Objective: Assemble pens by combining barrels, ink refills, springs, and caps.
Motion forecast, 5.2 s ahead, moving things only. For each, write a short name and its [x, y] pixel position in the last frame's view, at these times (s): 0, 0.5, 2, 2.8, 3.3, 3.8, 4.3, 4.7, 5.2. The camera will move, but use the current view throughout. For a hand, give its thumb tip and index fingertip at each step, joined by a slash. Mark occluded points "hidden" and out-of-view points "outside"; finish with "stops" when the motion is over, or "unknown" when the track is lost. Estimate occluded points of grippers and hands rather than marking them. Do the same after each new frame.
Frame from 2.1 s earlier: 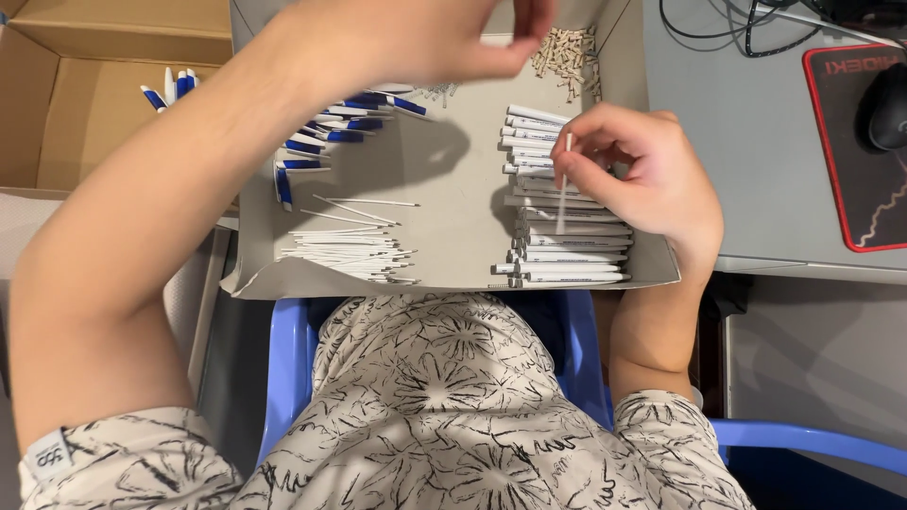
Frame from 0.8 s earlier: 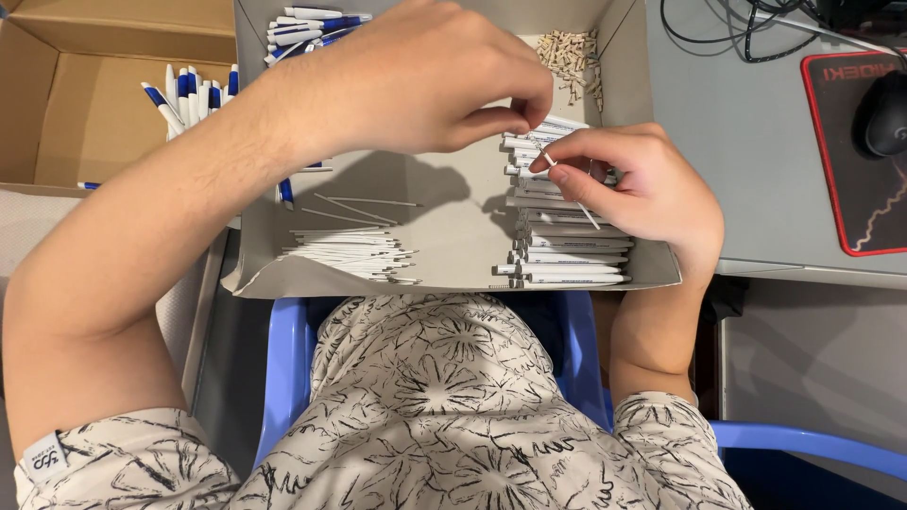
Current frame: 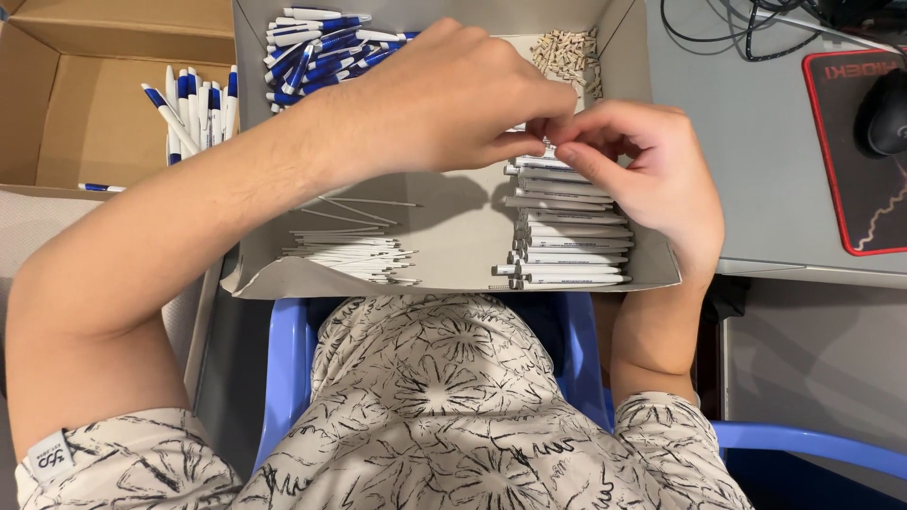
thin white ink refill: [554, 149] [598, 145] [586, 156] [440, 164] hidden hidden hidden hidden hidden
white pen barrel: hidden hidden [412, 140] [420, 181] [407, 188] [416, 191] stops
small metal spring: [546, 140] [567, 133] hidden hidden hidden hidden hidden hidden hidden
left hand: [537, 144]/[537, 129] [498, 97]/[496, 89] [439, 140]/[449, 136] [429, 182]/[424, 171] [402, 180]/[394, 184] [421, 187]/[424, 180] [424, 189]/[419, 180] [426, 188]/[420, 179] [421, 186]/[414, 173]
right hand: [560, 148]/[557, 144] [589, 141]/[592, 143] [561, 154]/[562, 157] [467, 129]/[483, 158] [384, 175]/[402, 158] [398, 90]/[401, 91] [551, 56]/[544, 68] [553, 60]/[549, 70] [538, 50]/[531, 46]

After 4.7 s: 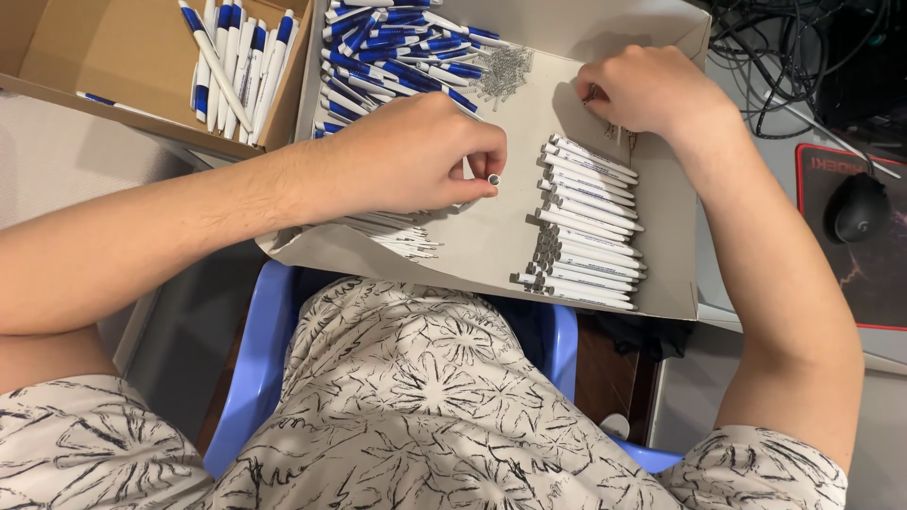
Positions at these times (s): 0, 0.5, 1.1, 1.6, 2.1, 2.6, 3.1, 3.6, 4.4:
blue and white pen cap: hidden hidden hidden hidden hidden hidden hidden [435, 164] [465, 165]
left hand: [488, 193]/[482, 183] [481, 190]/[475, 176] [487, 188]/[483, 174] [471, 208]/[469, 185] [328, 103]/[332, 117] [330, 99]/[330, 125] [339, 111]/[340, 131] [429, 172]/[442, 170] [484, 198]/[468, 187]
right hand: [605, 99]/[596, 106] [604, 88]/[597, 82] [526, 170]/[509, 172] [496, 186]/[502, 176] [500, 187]/[504, 179] [501, 186]/[504, 174] [501, 187]/[504, 175] [500, 187]/[503, 175] [510, 192]/[501, 185]

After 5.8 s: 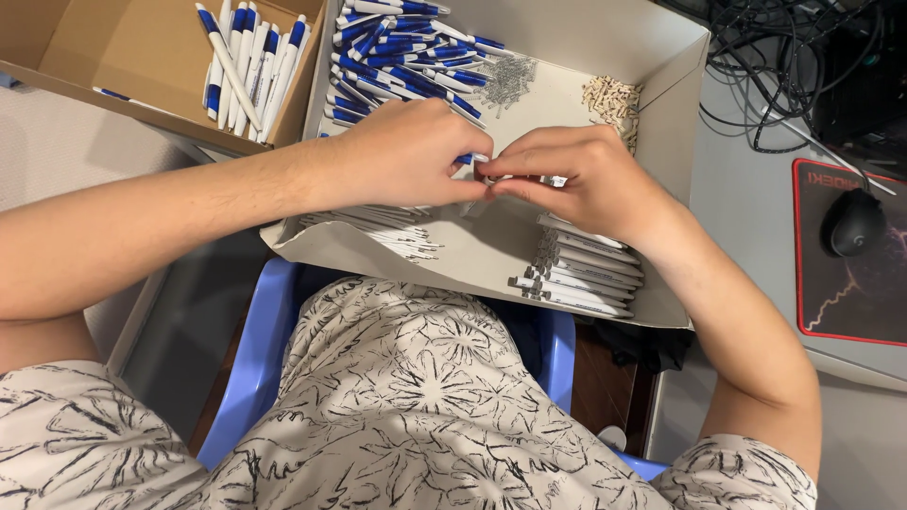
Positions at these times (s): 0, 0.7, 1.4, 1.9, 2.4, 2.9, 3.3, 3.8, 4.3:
white pen barrel: [479, 194] [478, 196] [476, 199] [476, 201] [474, 201] [474, 202] [488, 179] [513, 163] [552, 168]
blue and white pen cap: [469, 159] [483, 146] [499, 171] [498, 179] [495, 183] [490, 175] [486, 168] [480, 159] [509, 159]
left hand: [477, 190]/[475, 182] [475, 157]/[513, 113] [496, 175]/[513, 167] [447, 160]/[501, 167] [449, 168]/[482, 174] [445, 169]/[478, 178] [458, 178]/[479, 167] [478, 173]/[483, 176] [498, 166]/[507, 164]
right hand: [492, 182]/[480, 178] [494, 191]/[480, 181] [496, 198]/[481, 174] [500, 198]/[477, 187] [493, 200]/[482, 193] [491, 208]/[489, 203] [498, 196]/[475, 195] [513, 158]/[489, 158] [536, 172]/[514, 160]

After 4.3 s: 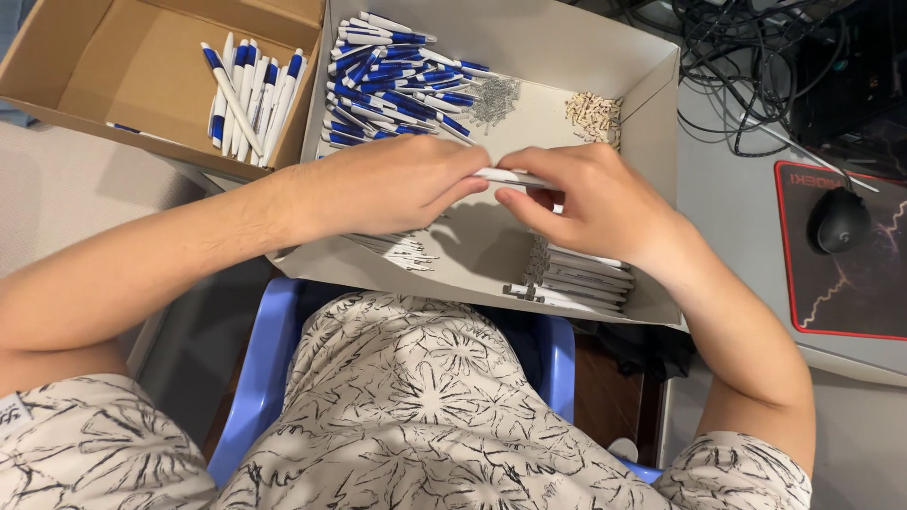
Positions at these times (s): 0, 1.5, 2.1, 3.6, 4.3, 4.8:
white pen barrel: [527, 181] [539, 191] [522, 223] [531, 199] stops
blue and white pen cap: [486, 174] [463, 183] [454, 201] [461, 196] stops
left hand: [476, 181]/[486, 179] [427, 184]/[486, 152] [430, 199]/[440, 200] [436, 201]/[443, 202] stops
right hand: [511, 186]/[491, 175] [577, 198]/[555, 186] [571, 205]/[555, 197] [591, 184]/[579, 225] [584, 196]/[565, 208] [579, 204]/[565, 198]

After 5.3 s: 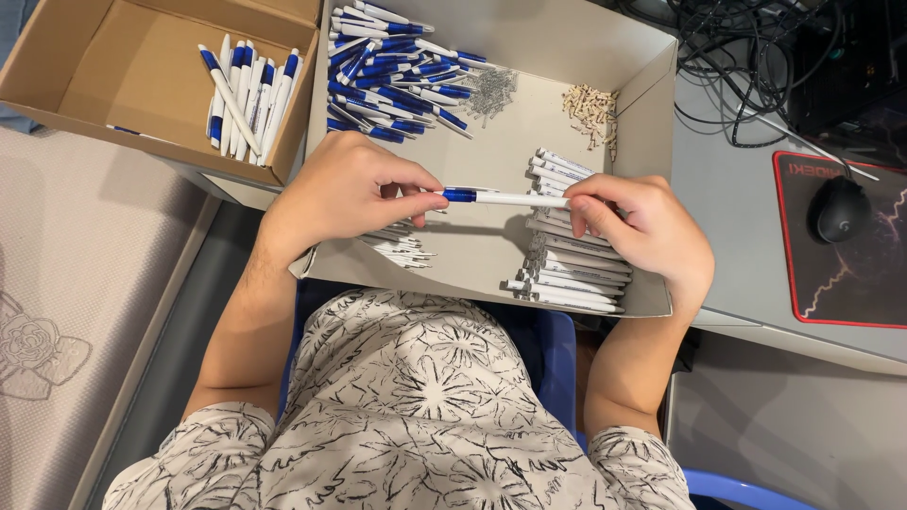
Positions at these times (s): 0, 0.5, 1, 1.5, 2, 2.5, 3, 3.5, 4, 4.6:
right hand: [579, 195]/[558, 207] [577, 199]/[560, 218] [572, 205]/[560, 216] [573, 208]/[556, 203] [571, 217]/[560, 210] [570, 201]/[565, 235] [568, 205]/[567, 237] [572, 208]/[557, 216] [568, 213]/[560, 223] [567, 215]/[558, 222]

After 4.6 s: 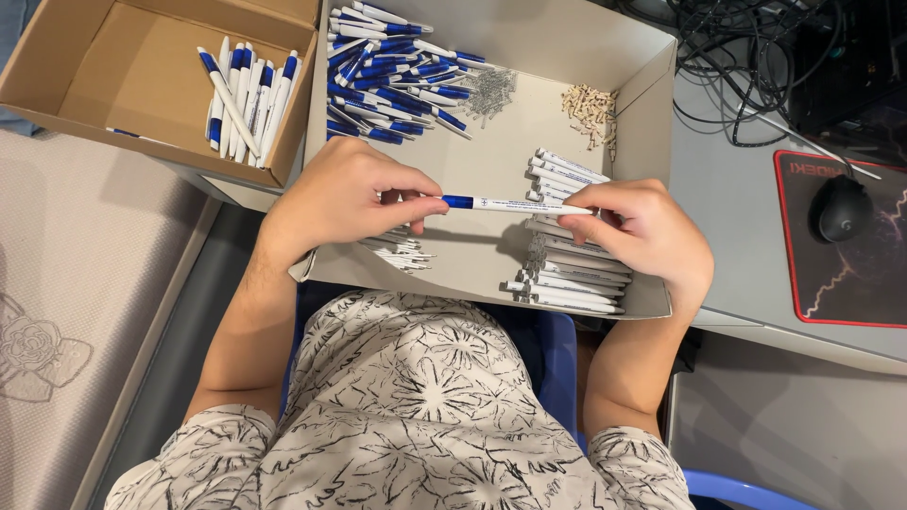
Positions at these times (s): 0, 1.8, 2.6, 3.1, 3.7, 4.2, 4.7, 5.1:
white pen barrel: [527, 207] [215, 113] hidden hidden hidden hidden hidden hidden
blue and white pen cap: [456, 201] [185, 28] hidden hidden hidden hidden hidden hidden
thin white ink refill: hidden [415, 219] [415, 219] [423, 225] [596, 181] [598, 198] stops
left hand: [438, 202]/[441, 213] outside/[168, 25] [338, 103]/[343, 94] [407, 203]/[398, 214] [561, 195]/[567, 191] [563, 193]/[565, 175] [468, 118]/[473, 132] [497, 124]/[496, 123]
right hand: [566, 215]/[557, 222] [570, 243]/[562, 243] [567, 246]/[560, 245] [569, 246]/[560, 245] [569, 238]/[561, 213] [575, 223]/[572, 232] stops

